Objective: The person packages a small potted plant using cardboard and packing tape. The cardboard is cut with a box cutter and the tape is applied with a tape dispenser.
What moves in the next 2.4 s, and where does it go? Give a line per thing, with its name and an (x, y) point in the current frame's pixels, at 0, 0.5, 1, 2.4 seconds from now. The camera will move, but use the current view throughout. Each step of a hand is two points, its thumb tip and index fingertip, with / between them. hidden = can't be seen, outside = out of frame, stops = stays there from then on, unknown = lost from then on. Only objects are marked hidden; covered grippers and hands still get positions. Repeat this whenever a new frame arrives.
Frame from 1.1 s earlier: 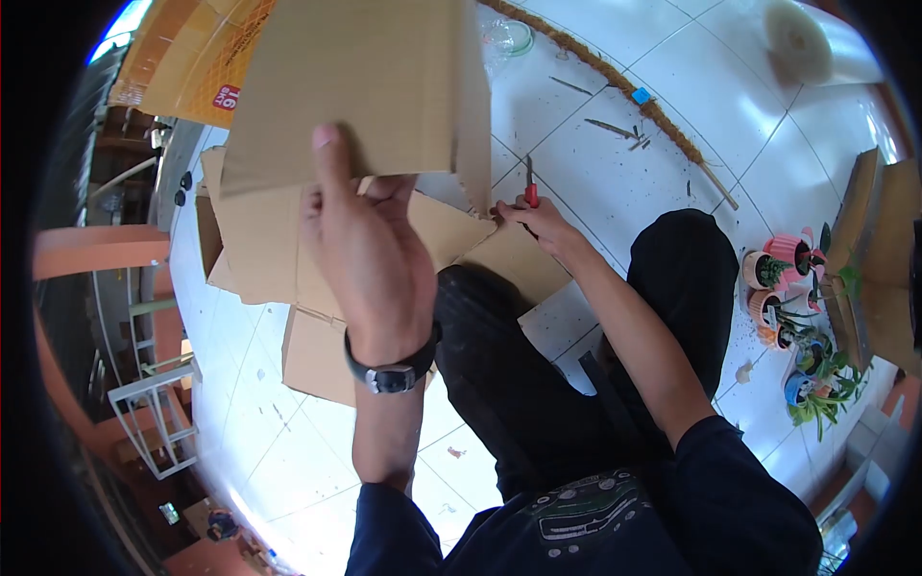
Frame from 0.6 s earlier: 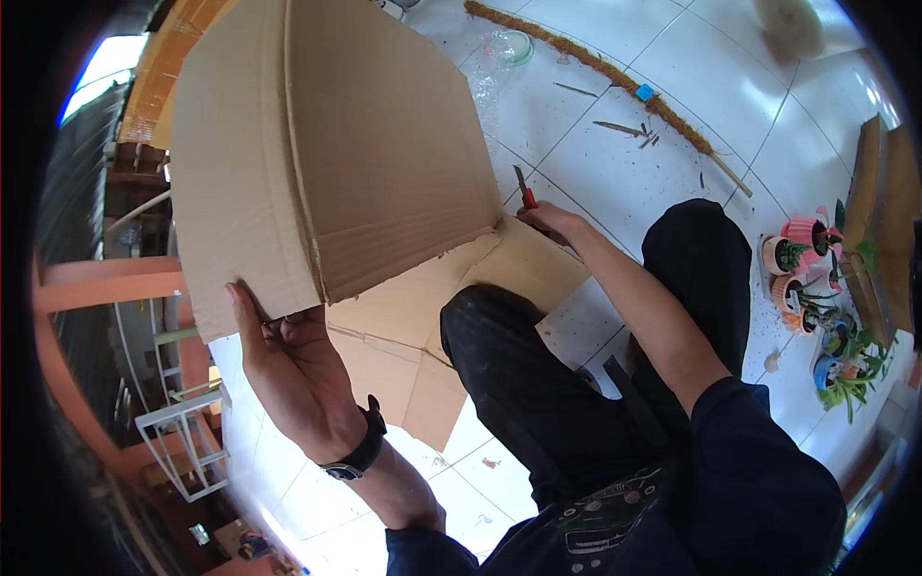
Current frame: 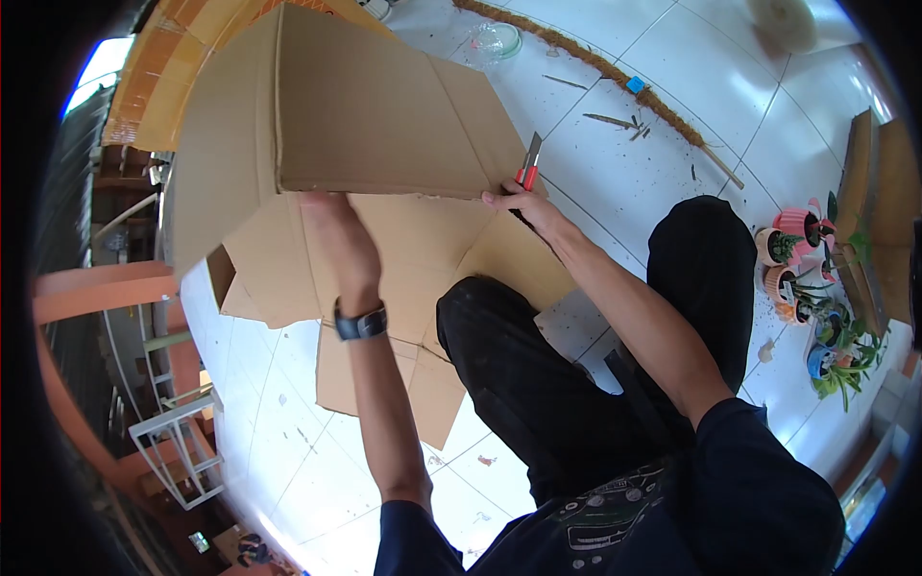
creased brown cardboard panel: (346, 122) (365, 137) (398, 7) hidden
red box cutter: (529, 170) (548, 160) (594, 109) hidden
flattened cardboard box with flaps: (411, 288) (391, 297) (373, 315) hidden
left hand: (335, 177)/(336, 149) (509, 201)/(491, 186) (514, 262)/(504, 255) unknown
right hand: (485, 196)/(502, 192) (499, 197)/(532, 182) (552, 109)/(592, 107) unknown

